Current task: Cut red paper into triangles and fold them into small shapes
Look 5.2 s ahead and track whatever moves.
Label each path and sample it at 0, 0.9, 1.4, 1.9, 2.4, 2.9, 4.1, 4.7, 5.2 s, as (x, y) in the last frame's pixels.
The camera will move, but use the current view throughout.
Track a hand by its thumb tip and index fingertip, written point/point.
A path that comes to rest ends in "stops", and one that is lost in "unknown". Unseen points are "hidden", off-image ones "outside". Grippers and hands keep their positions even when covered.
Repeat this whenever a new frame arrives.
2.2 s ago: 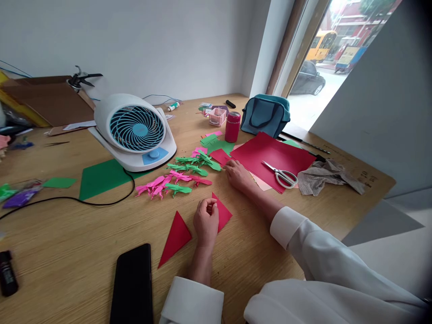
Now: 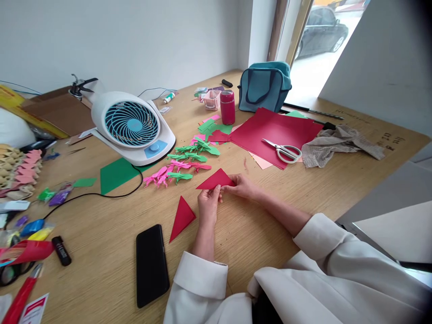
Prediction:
red paper triangle: (216, 180) (212, 174) (210, 175) (217, 184) (220, 188) (222, 192) (232, 200) (234, 204) (235, 203)
left hand: (221, 185)/(217, 190) (205, 182)/(206, 186) (193, 182)/(197, 188) (192, 184)/(198, 185) (195, 184)/(202, 188) (194, 185)/(200, 188) (235, 202)/(234, 199) (238, 202)/(234, 204) (237, 203)/(233, 204)
right hand: (220, 191)/(220, 192) (230, 173)/(234, 176) (231, 172)/(231, 176) (229, 176)/(225, 172) (228, 181)/(226, 170) (230, 179)/(230, 177) (240, 193)/(235, 193) (239, 197)/(239, 197) (242, 200)/(241, 197)

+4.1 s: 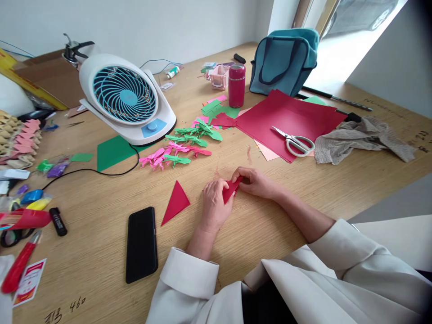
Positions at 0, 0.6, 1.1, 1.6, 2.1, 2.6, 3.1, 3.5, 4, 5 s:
left hand: (232, 193)/(232, 189) (235, 193)/(231, 194) (234, 194)/(230, 194) (232, 192)/(227, 195) (232, 190)/(229, 193) (224, 186)/(228, 190) (225, 187)/(226, 195) (228, 190)/(228, 194) (225, 191)/(226, 193) (222, 192)/(225, 193)
right hand: (239, 184)/(234, 184) (237, 188)/(237, 188) (240, 191)/(240, 188) (242, 188)/(244, 186) (238, 191)/(237, 191) (238, 184)/(241, 183) (239, 181)/(243, 180) (237, 186)/(239, 185) stops

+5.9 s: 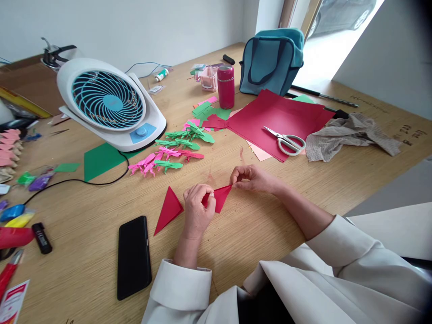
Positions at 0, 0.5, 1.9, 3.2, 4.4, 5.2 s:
red paper triangle: (221, 196) (222, 193) (214, 200) (212, 199) (212, 200) (219, 193)
left hand: (210, 194)/(213, 197) (216, 194)/(218, 195) (221, 194)/(225, 189) (220, 192)/(223, 191) (219, 193)/(222, 193) (212, 190)/(214, 194)
right hand: (232, 188)/(234, 185) (228, 185)/(229, 181) (222, 192)/(224, 194) (222, 190)/(223, 192) (222, 191)/(223, 193) (227, 181)/(229, 184)

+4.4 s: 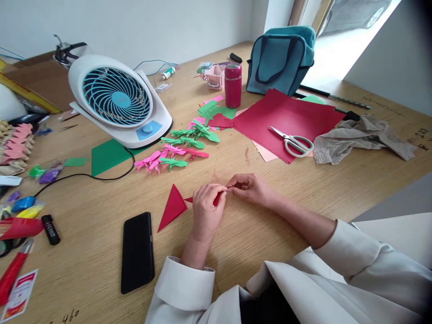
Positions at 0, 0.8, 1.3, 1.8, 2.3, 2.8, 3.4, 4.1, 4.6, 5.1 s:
red paper triangle: (217, 199) (224, 193) (225, 193) (226, 192) (228, 196) (230, 201) stops
left hand: (224, 193)/(227, 192) (217, 189)/(219, 193) (218, 191)/(221, 195) (216, 190)/(218, 195) (219, 193)/(221, 198) (220, 195)/(220, 198) (219, 195)/(217, 199) (217, 195)/(216, 196) (228, 216)/(230, 201) (232, 218)/(232, 201)
right hand: (227, 191)/(227, 192) (233, 181)/(234, 183) (233, 181)/(236, 182) (235, 180)/(239, 182) (239, 183)/(240, 185) (243, 188)/(245, 191) (244, 187)/(244, 190) (242, 196)/(232, 197) stops

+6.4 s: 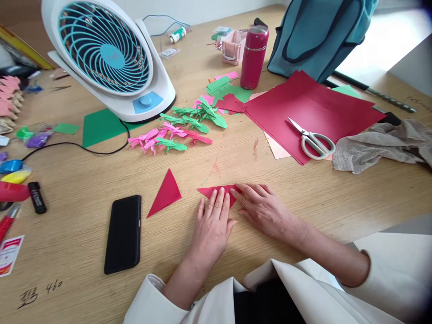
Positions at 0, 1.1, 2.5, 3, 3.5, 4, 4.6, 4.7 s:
left hand: (230, 217)/(229, 195) (247, 219)/(231, 191) (237, 218)/(220, 195) (236, 219)/(220, 195) (235, 219)/(220, 195) (236, 220)/(223, 195) (240, 212)/(232, 191) (243, 209)/(238, 189)
right hand: (240, 209)/(232, 193) (239, 212)/(231, 191) (249, 202)/(244, 185) (249, 203)/(248, 183) (252, 200)/(249, 180) (238, 210)/(236, 187) (244, 206)/(247, 182) (244, 206)/(247, 182)

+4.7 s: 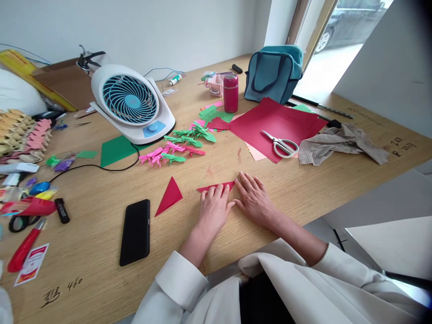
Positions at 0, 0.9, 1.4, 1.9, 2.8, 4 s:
red paper triangle: (220, 187) (218, 192) (217, 191) (217, 193) (218, 193) (221, 199)
left hand: (232, 202)/(228, 187) (203, 212)/(209, 202) (210, 205)/(211, 195) (215, 204)/(215, 191) (214, 206)/(216, 191) (216, 197)/(219, 191)
right hand: (233, 200)/(235, 181) (234, 200)/(235, 181) (236, 199)/(230, 187) (232, 205)/(223, 203) (241, 213)/(236, 215) unknown

